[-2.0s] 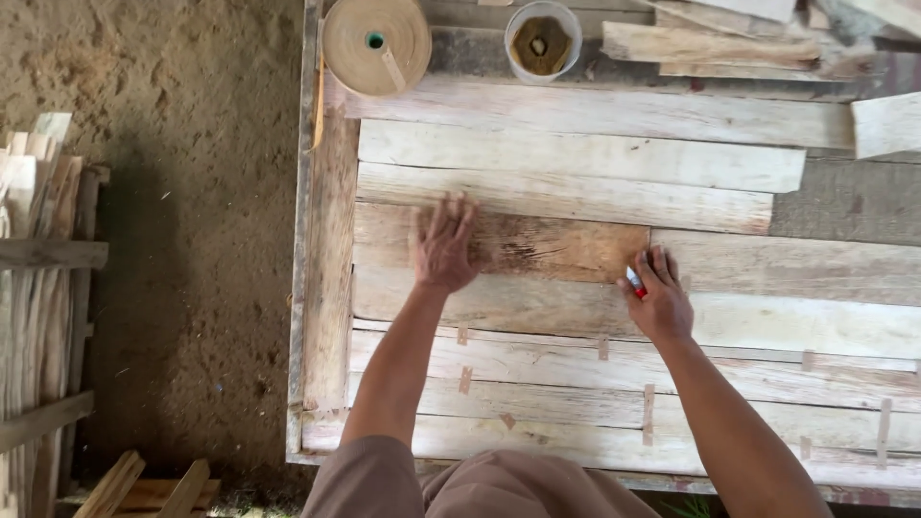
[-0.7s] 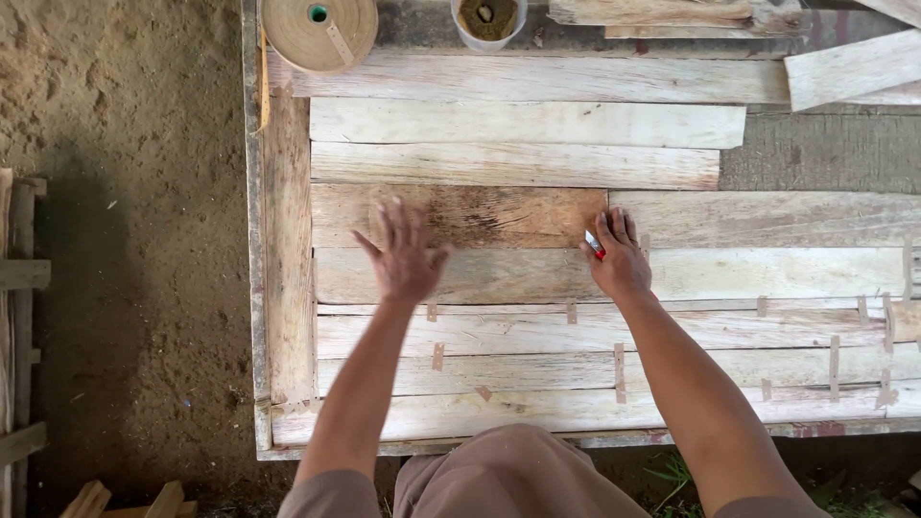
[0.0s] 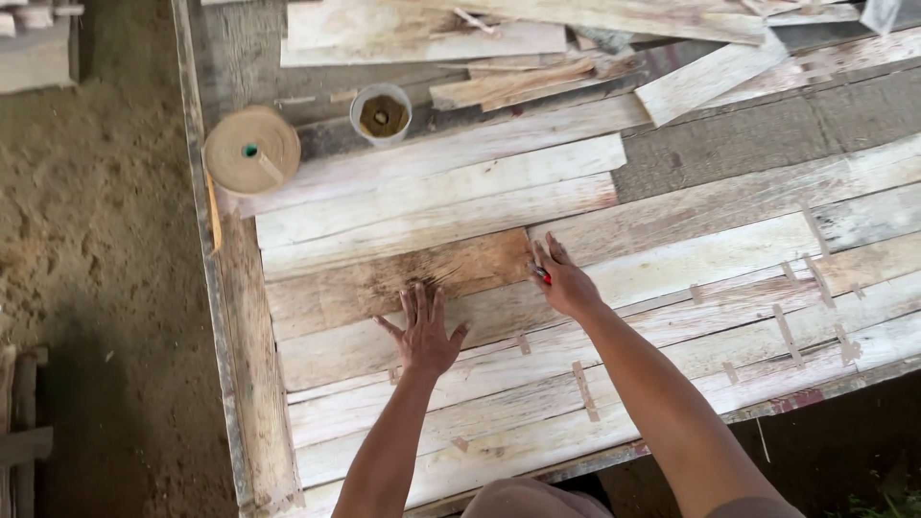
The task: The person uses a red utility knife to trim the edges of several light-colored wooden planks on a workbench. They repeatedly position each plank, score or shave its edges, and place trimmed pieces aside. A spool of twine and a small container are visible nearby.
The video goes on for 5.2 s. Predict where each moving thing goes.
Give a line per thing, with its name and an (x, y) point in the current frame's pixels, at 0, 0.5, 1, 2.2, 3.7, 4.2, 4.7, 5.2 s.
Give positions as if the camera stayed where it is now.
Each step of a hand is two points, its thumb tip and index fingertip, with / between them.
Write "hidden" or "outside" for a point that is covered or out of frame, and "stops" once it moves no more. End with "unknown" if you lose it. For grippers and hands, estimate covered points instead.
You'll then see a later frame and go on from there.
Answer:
red utility knife: (543, 275) (634, 238) (627, 229) (649, 192) (632, 183) (641, 186) stops
left hand: (465, 323)/(440, 287) (538, 242)/(517, 201) (546, 234)/(517, 199) (532, 193)/(518, 163) (536, 192)/(525, 162) (543, 189)/(524, 161) (541, 190)/(521, 162) (541, 195)/(519, 174)
right hand: (530, 279)/(535, 242) (605, 233)/(601, 199) (595, 237)/(586, 198) (619, 194)/(617, 156) (613, 180)/(610, 150) stops

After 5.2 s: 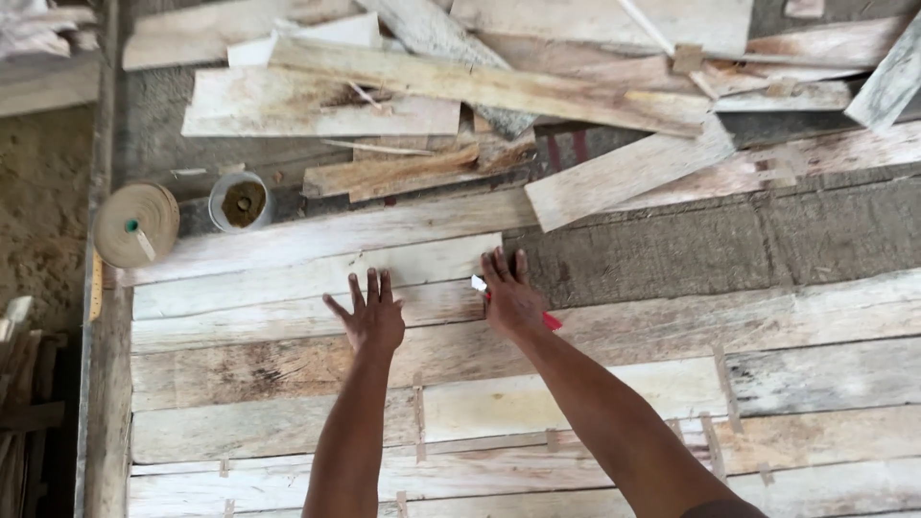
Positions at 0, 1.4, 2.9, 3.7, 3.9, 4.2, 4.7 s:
red utility knife: (515, 304) (756, 105) (731, 505) (863, 378) (869, 335) (854, 247) (857, 143)
long narrow yellowish plank: (486, 86) (500, 66) (520, 412) (739, 319) (769, 284) (770, 200) (729, 83)
short pale rectangular plank: (629, 173) (650, 194) (624, 191) stops
left hand: (399, 299)/(384, 272) (602, 215)/(574, 181) (547, 390)/(540, 375) (706, 331)/(701, 321) (684, 310)/(681, 306) (660, 248)/(654, 243) (646, 145)/(641, 142)
right hand: (481, 296)/(484, 254) (684, 107)/(685, 105) (741, 442)/(735, 436) (873, 321)/(874, 324) (884, 276)/(885, 281) (874, 193)/(873, 201) (849, 90)/(860, 69)

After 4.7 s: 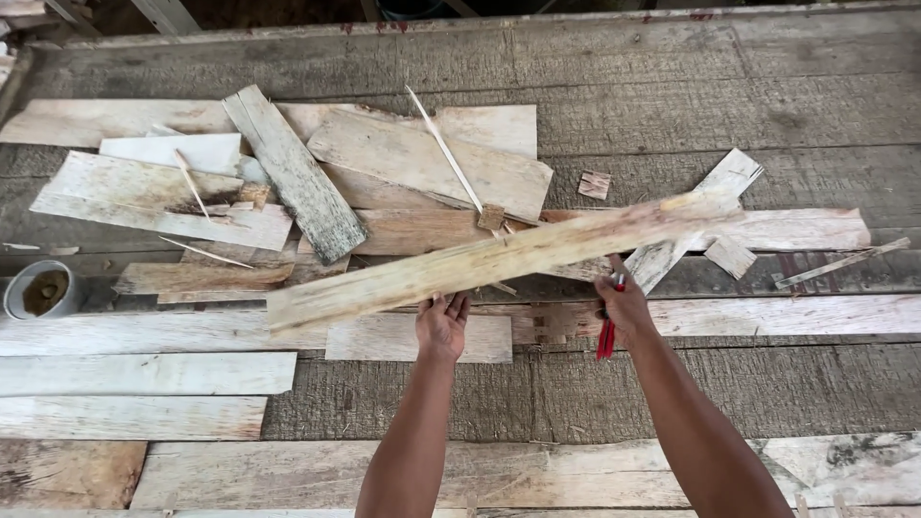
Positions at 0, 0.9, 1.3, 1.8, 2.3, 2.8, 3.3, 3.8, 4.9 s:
red utility knife: (609, 325) (569, 339) (548, 233) (543, 227) (620, 233) (649, 417) (636, 457) (547, 400) (521, 309)
long narrow yellowish plank: (504, 258) (510, 241) (493, 236) (488, 232) (468, 250) stops
wide tan plank: (430, 163) (430, 163) (430, 158) (431, 154) (489, 81) (453, 349) (458, 416) (446, 420) (446, 420)
short pale rectangular plank: (417, 338) (417, 338) (417, 338) (417, 338) (417, 338) (417, 338) (417, 338) (417, 338) (417, 272)
left hand: (438, 297)/(439, 292) (447, 315)/(443, 300) (493, 269)/(480, 235) (490, 279)/(479, 242) (478, 268)/(462, 247) (317, 426)/(349, 395) (335, 449)/(329, 457) (348, 377)/(318, 365) (339, 296)/(320, 285)
right hand: (598, 280)/(615, 261) (548, 292)/(550, 300) (539, 192)/(549, 189) (532, 187)/(543, 188) (626, 181)/(641, 190) (630, 372)/(640, 367) (602, 411)/(615, 411) (521, 360)/(529, 366) (498, 284)/(511, 277)

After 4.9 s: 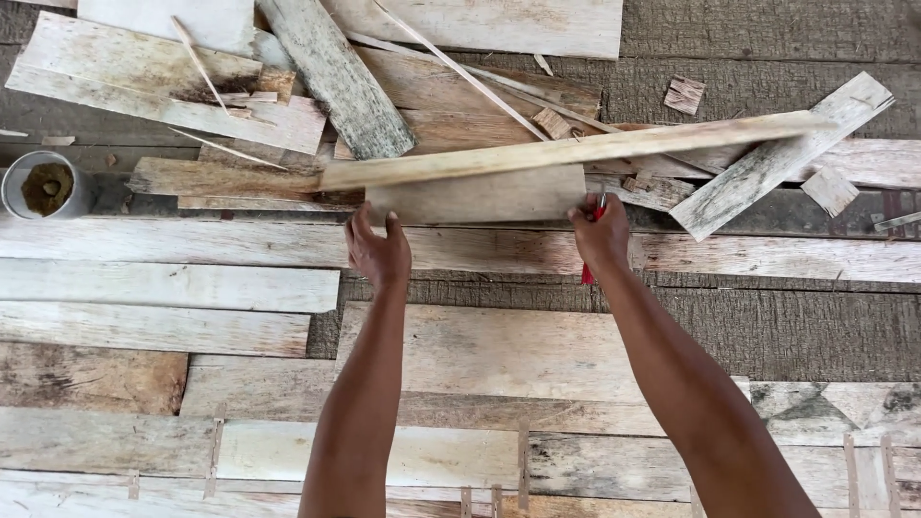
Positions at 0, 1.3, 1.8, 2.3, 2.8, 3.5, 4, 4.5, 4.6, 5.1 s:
red utility knife: (591, 245) (675, 396) (670, 368) (671, 369) (693, 388) (590, 473) (542, 501) (593, 441) (606, 417) (604, 370)
wide tan plank: (497, 354) (508, 341) (507, 319) (505, 321) (523, 345) (559, 406) (466, 360) (456, 398) (467, 384) (504, 337)
short pale rectangular plank: (476, 196) (472, 162) stops
left hand: (389, 218)/(368, 205) (340, 350)/(332, 333) (329, 330)/(330, 315) (328, 332)/(330, 318) (354, 338)/(358, 341) (394, 510)/(395, 497) (381, 515)/(389, 497) (381, 393)/(384, 383) (401, 383)/(402, 370) (432, 359)/(431, 351)
right hand: (568, 215)/(583, 208) (659, 360)/(670, 354) (653, 332)/(669, 322) (654, 336)/(665, 329) (691, 335)/(702, 335) (598, 423)/(601, 418) (521, 444)/(515, 438) (539, 417)/(549, 390) (546, 400)/(552, 369) (534, 408)/(521, 315)

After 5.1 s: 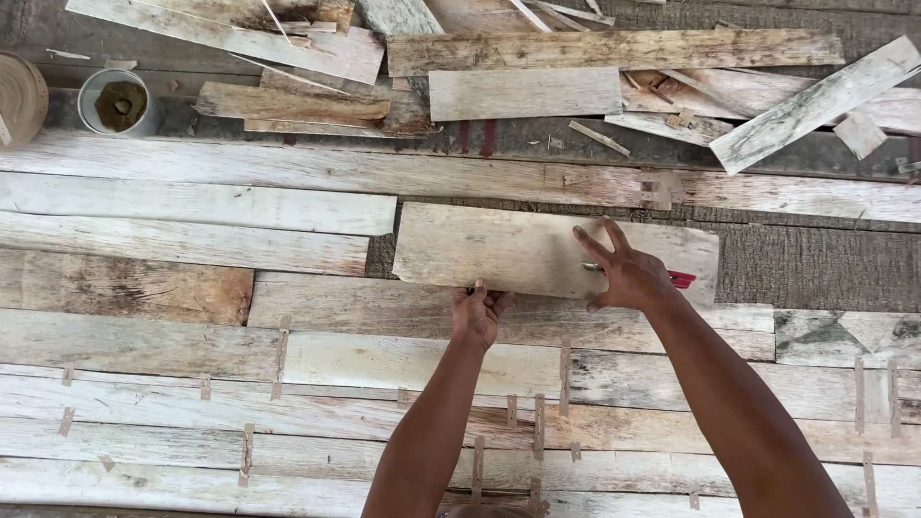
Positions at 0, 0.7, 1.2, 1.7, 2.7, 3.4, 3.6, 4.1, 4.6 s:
red utility knife: (655, 276) (635, 283) (646, 296) (638, 301) (687, 319) (687, 322) (688, 322) (630, 416) (627, 442)
left hand: (481, 281)/(479, 275) (464, 272)/(473, 287) (449, 278)/(411, 251) (438, 278)/(400, 250) (398, 256)/(397, 241) (411, 270)/(401, 242) (414, 273)/(399, 243) (489, 393)/(486, 342) (491, 393)/(486, 354)
right hand: (585, 314)/(577, 229) (579, 292)/(574, 226) (576, 283)/(584, 234) (567, 274)/(574, 233) (680, 285)/(696, 278) (680, 286)/(697, 276) (677, 289)/(701, 276) (574, 398)/(575, 342) (566, 405)/(576, 357)

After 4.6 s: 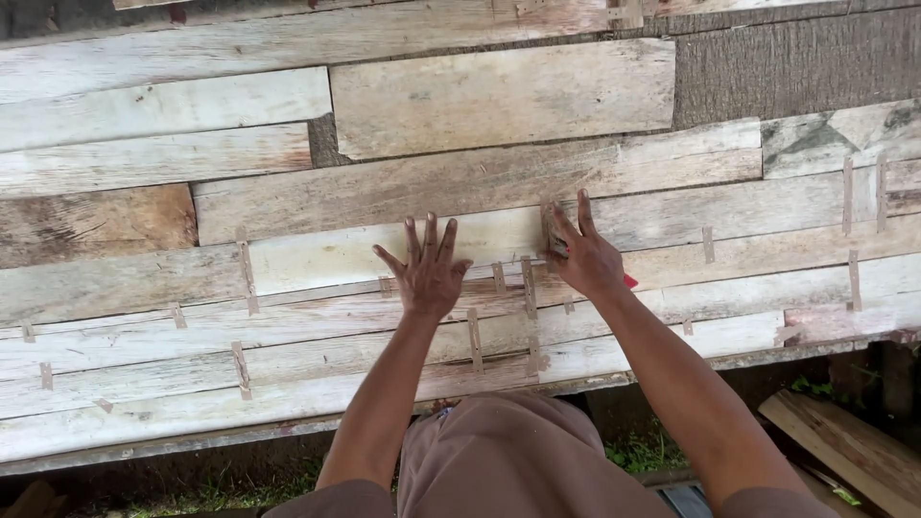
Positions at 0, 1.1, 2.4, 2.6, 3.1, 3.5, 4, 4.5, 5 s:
red utility knife: (613, 275) (604, 354) (552, 193) (550, 174) (550, 176) (547, 177) (549, 169) stops
left hand: (468, 259)/(455, 220) (497, 355)/(484, 293) (457, 206)/(437, 150) (451, 185)/(428, 130) (452, 178)/(430, 128) (452, 178)/(430, 128) (442, 157)/(429, 116) (437, 137)/(413, 98) (434, 136)/(406, 96)
right hand: (548, 254)/(552, 202) (532, 325)/(555, 276) (523, 192)/(542, 139) (522, 176)/(538, 118) (515, 177)/(540, 120) (518, 180)/(539, 121) (514, 180)/(544, 112) (511, 180)/(557, 125) (509, 180)/(552, 119)

